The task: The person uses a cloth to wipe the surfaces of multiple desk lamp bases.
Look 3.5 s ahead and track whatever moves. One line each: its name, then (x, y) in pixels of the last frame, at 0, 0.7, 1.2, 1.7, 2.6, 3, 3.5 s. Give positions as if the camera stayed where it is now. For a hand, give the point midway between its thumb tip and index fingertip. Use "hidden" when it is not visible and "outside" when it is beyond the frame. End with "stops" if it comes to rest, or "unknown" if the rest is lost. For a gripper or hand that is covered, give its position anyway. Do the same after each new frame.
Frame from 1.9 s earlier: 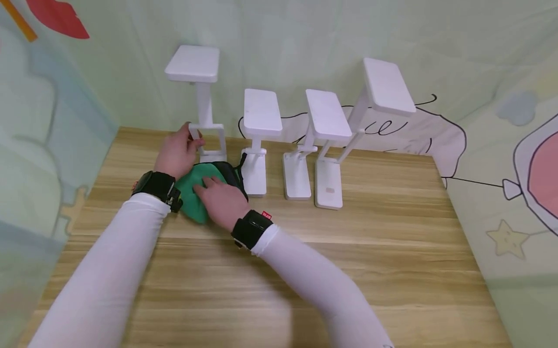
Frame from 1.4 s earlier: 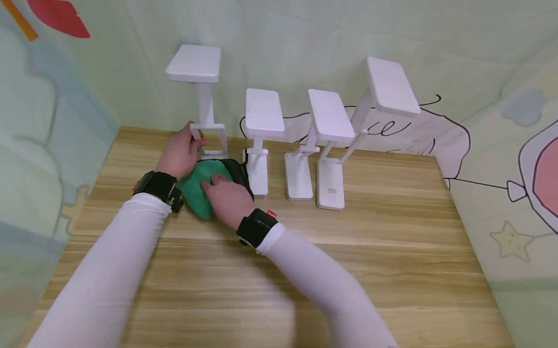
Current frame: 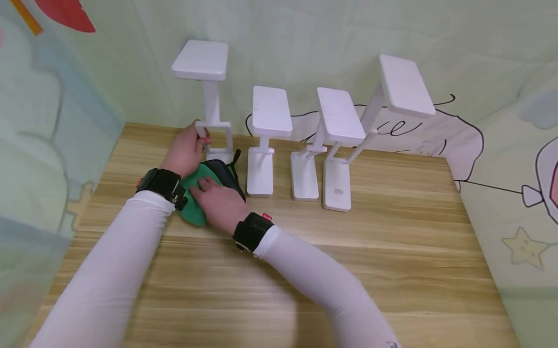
green cleaning cloth with black trim: (208, 190) (212, 189) (212, 178) (209, 188) (209, 191) (215, 179) (209, 195)
right hand: (204, 193) (214, 189) (214, 178) (211, 190) (211, 195) (222, 181) (209, 198)

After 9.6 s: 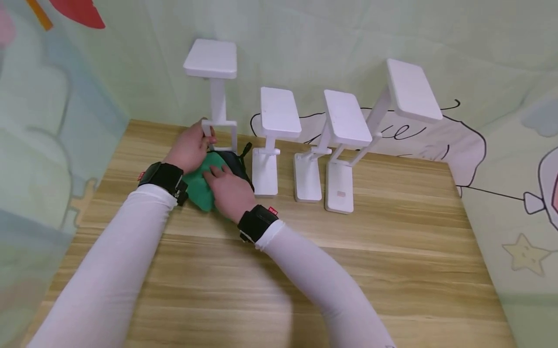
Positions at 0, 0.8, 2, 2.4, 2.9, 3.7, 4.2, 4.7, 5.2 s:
green cleaning cloth with black trim: (215, 179) (214, 183) (218, 186) (215, 202) (218, 192) (215, 185) (212, 209) (217, 185) (216, 203)
right hand: (217, 180) (212, 186) (219, 179) (214, 198) (222, 189) (213, 180) (214, 207) (219, 179) (216, 200)

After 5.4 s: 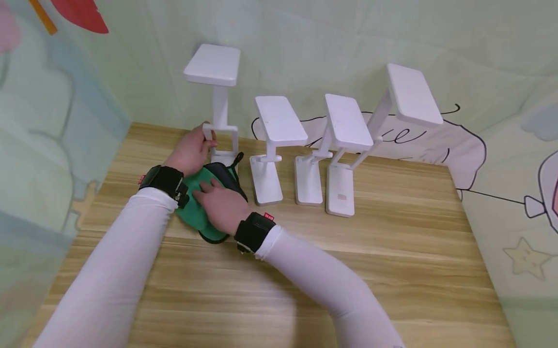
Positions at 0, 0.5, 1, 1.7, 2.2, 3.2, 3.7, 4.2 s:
green cleaning cloth with black trim: (210, 200) (213, 198) (216, 186) (215, 187) (214, 188) (214, 198) (216, 189) (215, 186)
right hand: (207, 195) (213, 191) (216, 177) (216, 180) (214, 181) (215, 191) (217, 182) (212, 178)

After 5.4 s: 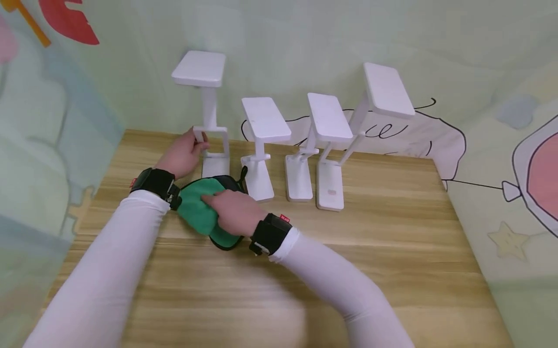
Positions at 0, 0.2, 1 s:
green cleaning cloth with black trim: (212, 210) (219, 211) (273, 231)
left hand: (215, 143) (213, 138) (269, 206)
right hand: (217, 203) (230, 202) (270, 215)

